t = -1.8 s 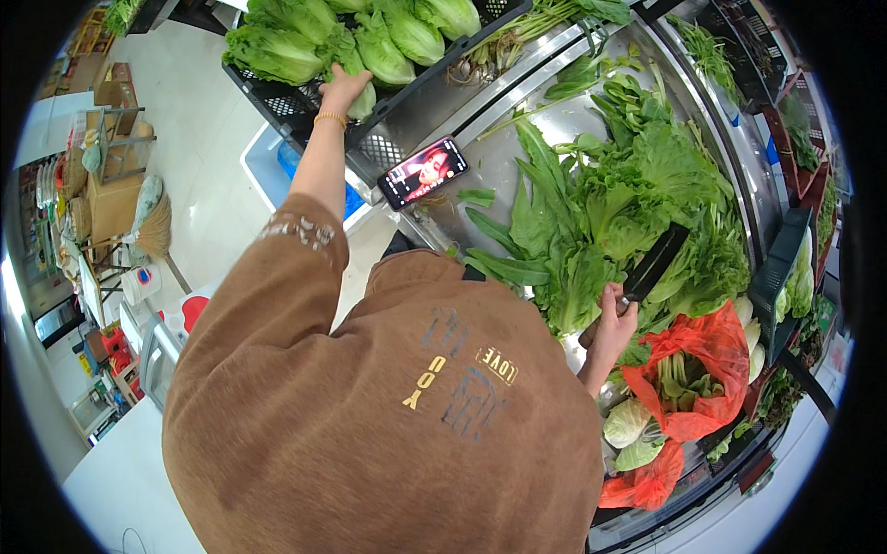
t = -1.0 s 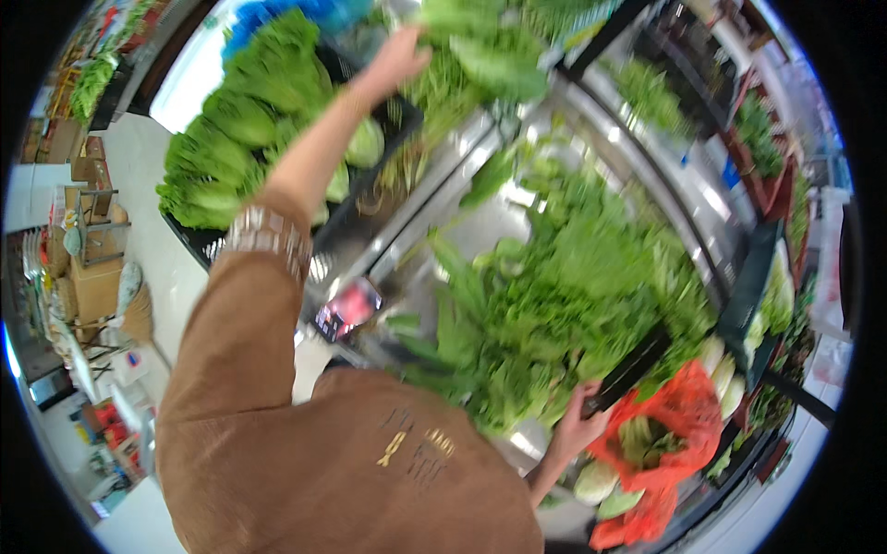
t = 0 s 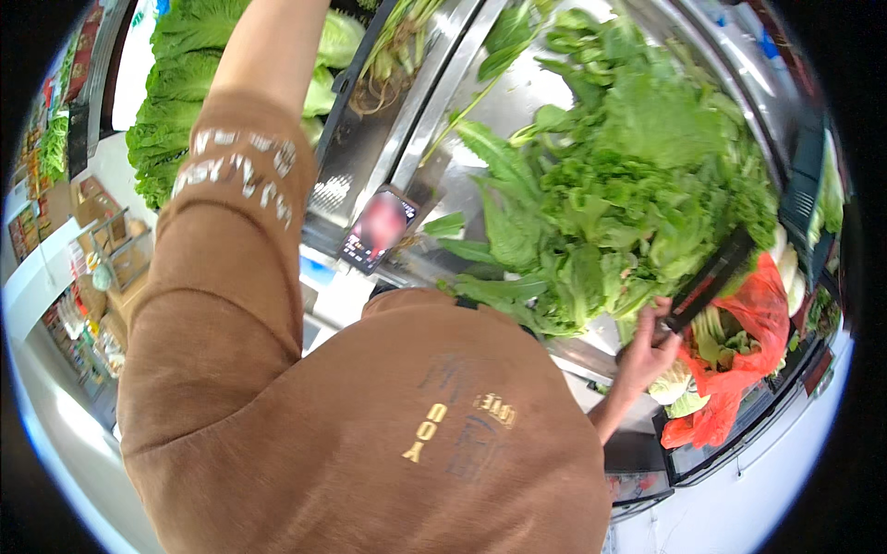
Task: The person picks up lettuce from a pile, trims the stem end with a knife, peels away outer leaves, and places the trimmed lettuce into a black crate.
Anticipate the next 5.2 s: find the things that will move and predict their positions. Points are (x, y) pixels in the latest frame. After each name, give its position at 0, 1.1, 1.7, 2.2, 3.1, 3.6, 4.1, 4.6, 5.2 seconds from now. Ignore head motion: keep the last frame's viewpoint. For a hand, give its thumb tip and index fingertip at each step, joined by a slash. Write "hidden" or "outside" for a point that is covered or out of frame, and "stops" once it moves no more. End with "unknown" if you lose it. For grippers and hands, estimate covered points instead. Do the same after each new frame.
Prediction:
dark cleaver knife with wooden handle: (704, 287) (575, 325) (688, 346) (705, 369) (728, 363) (677, 364) (671, 334) (661, 279) (674, 285)
leafy romaine lettuce head: hidden hidden (657, 345) (615, 264) (674, 348) (601, 315) (517, 218) (212, 186) (227, 182)
right hand: (645, 308)/(656, 303) (584, 350)/(599, 353) (647, 353)/(650, 322) (672, 372)/(674, 346) (631, 378)/(637, 352) (598, 371)/(602, 382) (611, 334)/(616, 333) (606, 290)/(613, 293) (632, 288)/(634, 292)

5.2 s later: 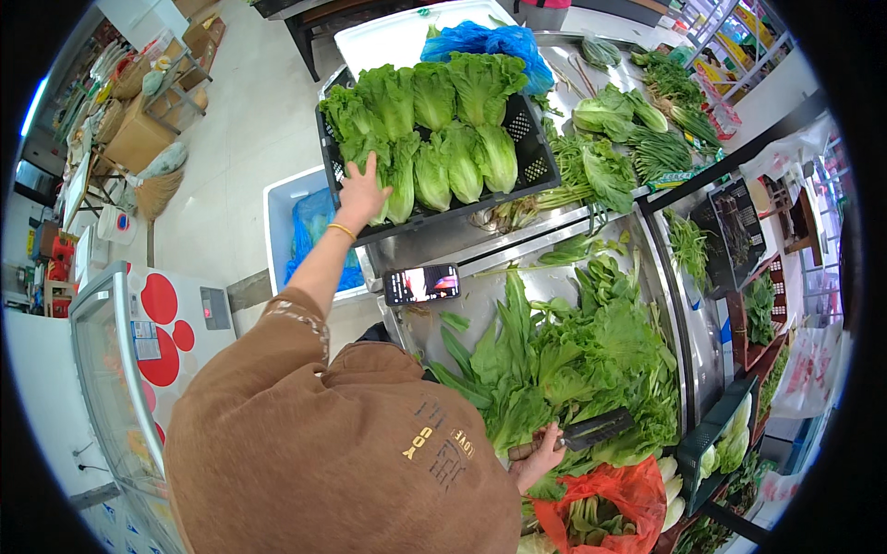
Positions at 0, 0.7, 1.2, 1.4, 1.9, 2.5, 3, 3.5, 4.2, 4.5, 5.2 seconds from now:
dark cleaver knife with wooden handle: (589, 432) (528, 235) (429, 171) (427, 170) (411, 157) (404, 152) (594, 234) (581, 331) (569, 380) (570, 436) (515, 432)
large romaine lettuce head: (604, 114) (604, 114) (604, 114) (604, 114) (604, 114) (604, 114) (604, 114) (606, 114) (590, 223) (560, 389) (509, 471)
left hand: (388, 192)/(368, 152) (386, 201)/(365, 151) (388, 211)/(367, 164) (387, 209)/(367, 160) (382, 197)/(359, 152) (391, 206)/(393, 175) (567, 122)/(573, 111) (592, 129)/(571, 118) (560, 190)/(564, 176) (530, 388)/(562, 366) (483, 456)/(527, 441)
right hand: (558, 425)/(556, 431) (481, 266)/(485, 267) (403, 200)/(418, 195) (400, 203)/(414, 194) (400, 193)/(410, 180) (403, 184)/(419, 173) (554, 233)/(555, 241) (542, 324)/(539, 329) (532, 398)/(545, 404) (528, 453)/(531, 457) (491, 482)/(510, 484)

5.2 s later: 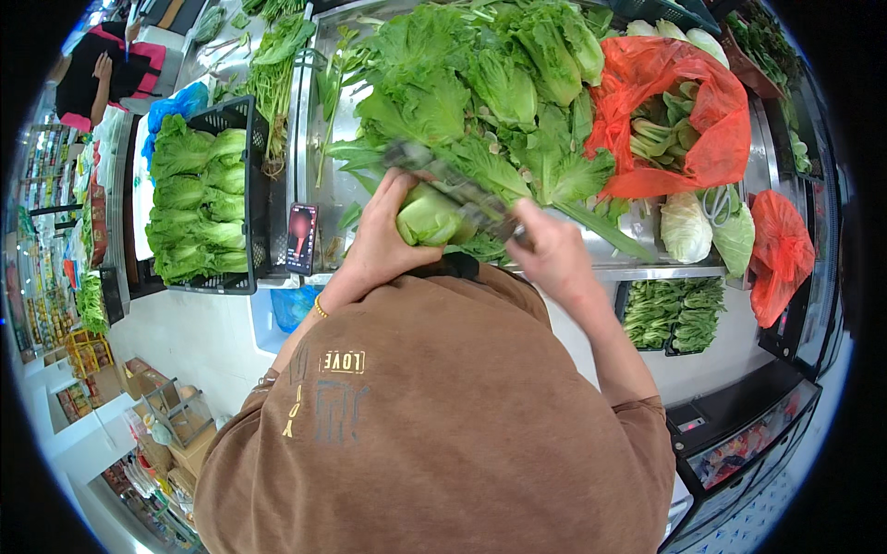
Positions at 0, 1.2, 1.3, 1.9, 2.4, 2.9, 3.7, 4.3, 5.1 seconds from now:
dark cleaver knife with wooden handle: (457, 191) (540, 185) stops
large romaine lettuce head: (432, 217) (425, 66) (430, 77) (456, 104) (290, 163) (190, 171) (211, 138) stops
left hand: (438, 241)/(429, 182) (380, 177)/(374, 156) (382, 176)/(376, 162) (405, 203)/(393, 162) (284, 193)/(337, 158) (200, 176)/(213, 159) (252, 142)/(221, 161) (281, 184)/(255, 182) (286, 184)/(253, 172)
right hand: (508, 240)/(517, 216) (470, 113)/(449, 84) (467, 130)/(450, 98) (475, 148)/(471, 119) (381, 190)/(385, 143) (393, 200)/(392, 179) (296, 121)/(294, 117) outside outside

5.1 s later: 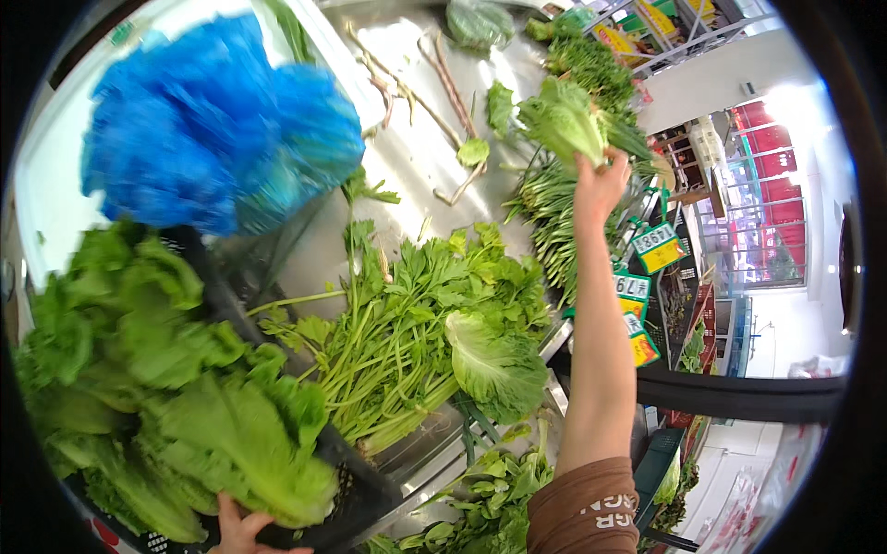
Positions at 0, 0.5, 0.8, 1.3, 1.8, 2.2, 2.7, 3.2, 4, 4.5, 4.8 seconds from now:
slim romaine lettuce head: (568, 122) outside outside outside outside outside outside outside outside (202, 472) (207, 533)
left hand: (300, 548)/(264, 500) outside outside outside outside outside outside outside outside (208, 416)/(222, 383) (208, 448)/(140, 408)
right hand: (580, 155)/(605, 153) outside outside outside outside outside outside outside outside outside outside

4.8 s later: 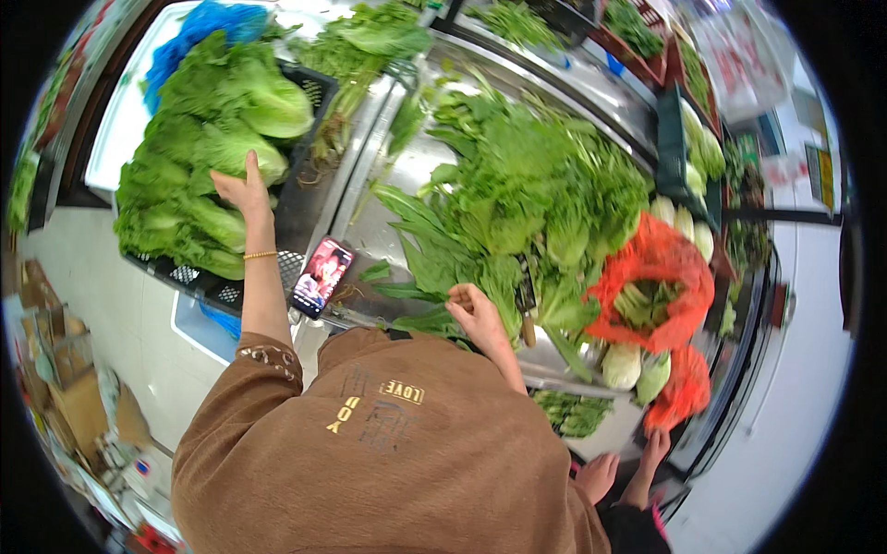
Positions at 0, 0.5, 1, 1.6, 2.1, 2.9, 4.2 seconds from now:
dark cleaver knife with wooden handle: (525, 291) (525, 291) (542, 317) (529, 339) (548, 308) hidden hidden
broad ruffled lettuce head: (496, 215) (496, 215) (495, 204) (484, 331) (503, 343) (562, 272) (539, 271)
left hand: (251, 152)/(212, 171) (430, 214)/(446, 174) (490, 222)/(535, 227) (481, 349)/(518, 297) (486, 370)/(530, 322) (523, 344)/(541, 293) (491, 267)/(524, 269)
right hand: (448, 305)/(453, 294) (522, 334)/(537, 322) (518, 349)/(522, 349) (533, 349)/(554, 343) (528, 331)/(541, 324) (585, 304)/(569, 280) (547, 318)/(551, 280)

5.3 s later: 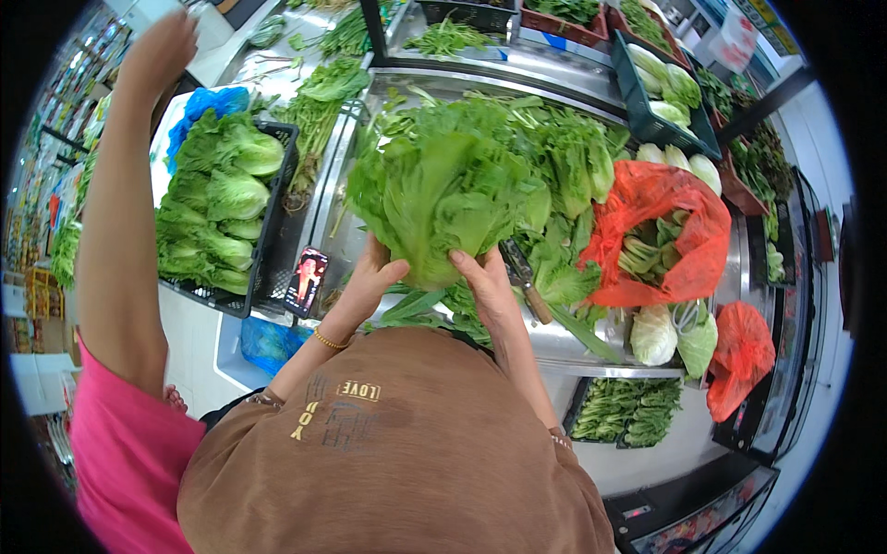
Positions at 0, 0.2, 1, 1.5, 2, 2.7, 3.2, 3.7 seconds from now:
broad ruffled lettuce head: (441, 205) (453, 203) (495, 203) (496, 201) (483, 208) (456, 240) (443, 257) (444, 274)
left hand: (403, 258)/(397, 218) (428, 277)/(413, 227) (475, 238)/(470, 210) (479, 241)/(463, 207) (462, 241)/(448, 214) (435, 298)/(422, 240) (427, 311)/(413, 258) (427, 316)/(421, 264)
right hand: (455, 253)/(461, 227) (461, 253)/(466, 233) (575, 232)/(576, 233) (537, 228)/(538, 239) (530, 230)/(535, 237) (489, 219)/(499, 196) (489, 224)/(495, 214) (467, 254)/(470, 240)

